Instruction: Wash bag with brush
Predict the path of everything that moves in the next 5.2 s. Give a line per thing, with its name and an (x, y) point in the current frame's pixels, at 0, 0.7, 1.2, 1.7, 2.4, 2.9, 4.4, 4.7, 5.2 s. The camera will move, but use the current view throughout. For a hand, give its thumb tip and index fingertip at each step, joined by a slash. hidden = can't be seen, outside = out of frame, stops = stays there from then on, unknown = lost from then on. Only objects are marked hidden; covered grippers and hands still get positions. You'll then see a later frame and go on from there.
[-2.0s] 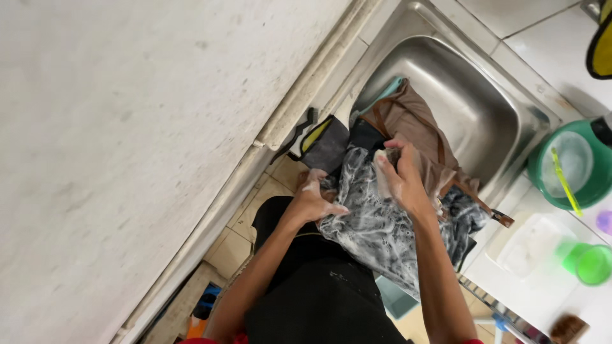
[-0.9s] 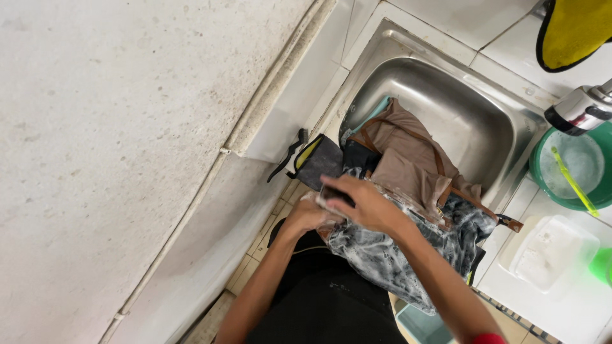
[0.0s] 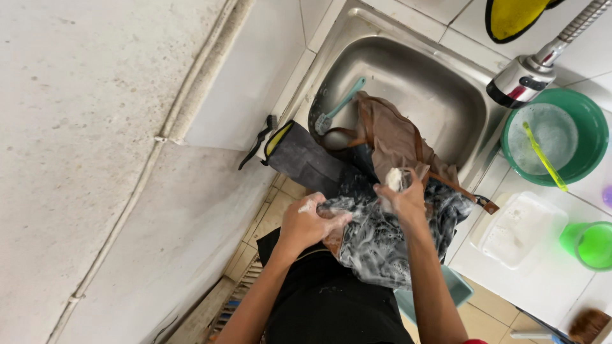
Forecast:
black bag with tan lining and brown straps: (390, 196) (362, 212) (423, 152) (399, 169) (390, 172) (394, 176) (387, 163) (386, 166) (389, 171)
small dark scrub brush with white bristles: (399, 180) (385, 135) outside (431, 210) (415, 215) (413, 227) (406, 197) (355, 197) (356, 222)
left hand: (351, 217)/(326, 199) (358, 136)/(356, 123) (468, 36)/(467, 17) (402, 112)/(399, 109) (392, 126)/(391, 120) (390, 125)/(399, 126) (367, 213)/(370, 192) (356, 211)/(358, 181) (357, 219)/(360, 178)
right hand: (370, 190)/(388, 175) (353, 166)/(365, 124) (567, 47)/outside (401, 203)/(449, 199) (401, 201)/(405, 199) (379, 224)/(413, 214) (398, 201)/(416, 193) (347, 204)/(352, 183) (350, 237)/(346, 212)

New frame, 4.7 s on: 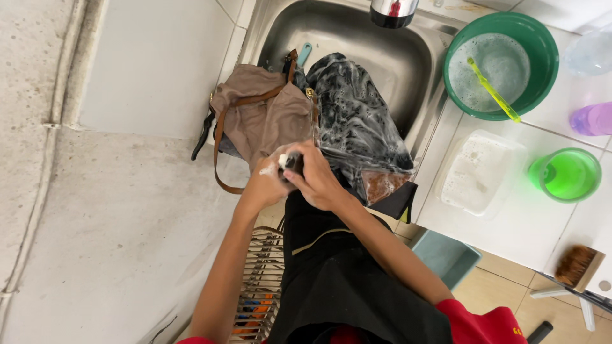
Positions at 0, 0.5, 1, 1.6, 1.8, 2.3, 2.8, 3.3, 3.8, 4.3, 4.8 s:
black bag with tan lining and brown straps: (323, 129) (322, 132) (312, 139) stops
small dark scrub brush with white bristles: (292, 164) (289, 187) (472, 177) (297, 186) (293, 202) (283, 189) (294, 206) (462, 168) (475, 173) (294, 124) (295, 115)
left hand: (300, 180)/(299, 150) (298, 186)/(295, 144) (285, 210)/(270, 221) (297, 213)/(297, 210) (291, 217)/(288, 205) (291, 212)/(295, 223) (292, 211)/(299, 222) (290, 149)/(291, 174) (328, 172)/(324, 170) (295, 181)/(282, 181) (295, 184)/(285, 178)
right hand: (283, 172)/(288, 150) (283, 202)/(278, 179) (458, 179)/(478, 170) (293, 193)/(296, 174) (291, 214)/(292, 191) (274, 197)/(280, 179) (297, 216)/(295, 199) (448, 163)/(470, 153) (462, 178)/(482, 171) (291, 128)/(298, 117) (290, 122)/(299, 112)

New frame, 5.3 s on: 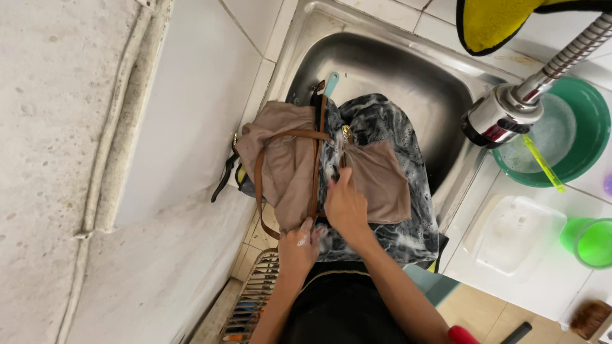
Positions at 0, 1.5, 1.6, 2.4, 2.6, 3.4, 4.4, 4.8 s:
small dark scrub brush with white bristles: (337, 173) (325, 229) (325, 213) (328, 220) (316, 184) (322, 219) (323, 239) (334, 216)
left hand: (316, 233)/(309, 220) (347, 197)/(341, 178) (350, 202)/(344, 183) (347, 196)/(342, 177) (347, 195)/(338, 181) (352, 190)/(344, 175) (352, 194)/(348, 172) (356, 188)/(351, 174)
right hand: (333, 182)/(341, 176) (316, 232)/(327, 221) (318, 214)/(329, 204) (314, 221)/(323, 208) (299, 187)/(309, 175) (306, 218)/(314, 209) (319, 236)/(329, 229) (332, 211)/(343, 205)

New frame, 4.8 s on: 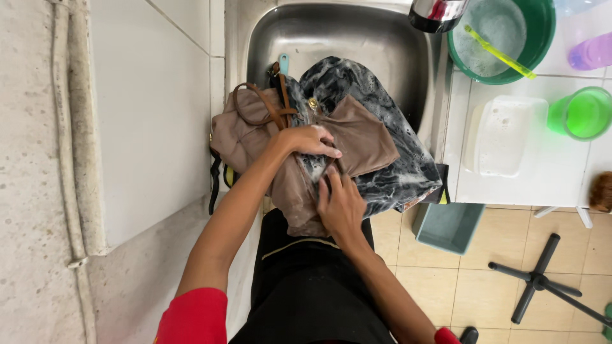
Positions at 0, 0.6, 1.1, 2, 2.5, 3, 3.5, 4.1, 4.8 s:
black bag with tan lining and brown straps: (328, 143) (322, 146) (325, 151) (319, 142) (314, 148) (319, 149) (317, 146) (320, 141) (314, 144)
small dark scrub brush with white bristles: (328, 181) (299, 112) (299, 105) (296, 110) (288, 105) (289, 75) (291, 81) (272, 66) (312, 110)
left hand: (340, 149)/(331, 141) (301, 217)/(291, 230) (280, 117)/(274, 105) (352, 149)/(324, 143) (351, 158)/(316, 137) (346, 163)/(317, 137) (347, 162)/(318, 133) (348, 150)/(322, 130) (356, 166)/(324, 143)
right hand: (324, 177)/(332, 168) (297, 110)/(302, 117) (299, 102)/(301, 107) (293, 128)/(286, 130) (307, 111)/(283, 121) (312, 81)/(280, 87) (287, 89)/(291, 69) (263, 66)/(276, 64) (299, 102)/(304, 96)

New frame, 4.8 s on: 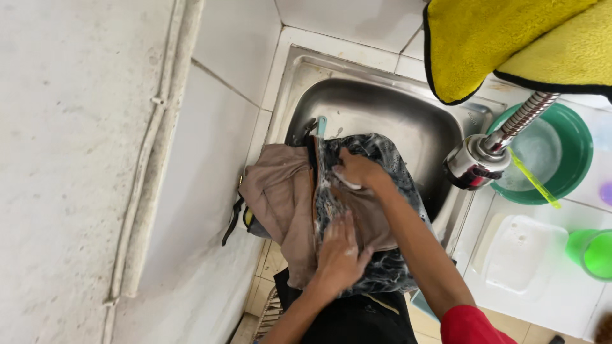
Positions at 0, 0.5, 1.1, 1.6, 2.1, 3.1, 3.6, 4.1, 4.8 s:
black bag with tan lining and brown straps: (339, 212) (344, 225) (344, 219) (338, 220) (341, 218) (341, 228) (338, 203) (351, 239) (347, 226)
small dark scrub brush with white bristles: (344, 174) (322, 203) (320, 246) (528, 248) (363, 251) (381, 292) (441, 286) (384, 284) (330, 312)
left hand: (374, 245)/(349, 212) (420, 339)/(420, 289) (429, 312)/(422, 301) (453, 275)/(452, 263) (424, 297)/(411, 270) (347, 270)/(341, 258) (379, 276)/(379, 269) (378, 310)/(371, 312) (324, 301)/(335, 324)
right hand: (334, 166)/(340, 158) (312, 214)/(323, 185) (320, 255)/(318, 243) (513, 249)/(540, 247) (352, 262)/(353, 239) (379, 302)/(371, 281) (425, 292)/(430, 267) (375, 292)/(374, 273) (324, 330)/(316, 305)

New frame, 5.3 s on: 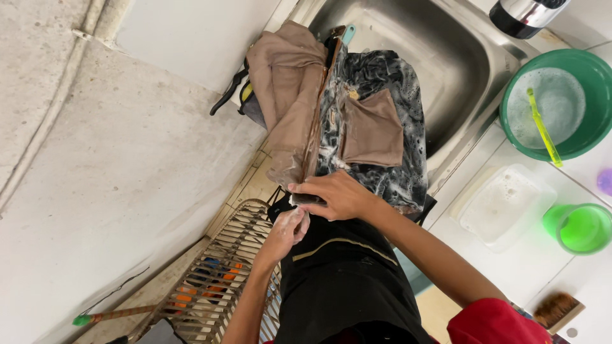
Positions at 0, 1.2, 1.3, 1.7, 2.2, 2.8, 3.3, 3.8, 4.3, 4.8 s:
black bag with tan lining and brown straps: (339, 122) (341, 128) (341, 126) (340, 123) (350, 114) (350, 113) (352, 116) (351, 122) (348, 125) (349, 126)
small dark scrub brush with white bristles: (307, 200) (352, 84) (335, 97) (337, 110) (333, 79) (292, 58) (272, 65) (225, 100) (228, 88) (232, 141)
left hand: (303, 208)/(309, 232) (309, 216)/(312, 206) (308, 212)/(307, 215) (289, 204)/(284, 214) (226, 96)/(223, 118) (231, 93)/(235, 128) (249, 125)/(232, 149) (210, 134)/(201, 159) (213, 145)/(223, 132) (201, 103)/(207, 85)
right hand: (302, 206)/(294, 192) (344, 85)/(346, 72) (325, 99)/(321, 86) (329, 114)/(326, 103) (332, 78)/(341, 71) (282, 57)/(308, 48) (266, 59)/(277, 46) (230, 89)/(229, 72) (224, 89)/(232, 72) (223, 154)/(225, 132)

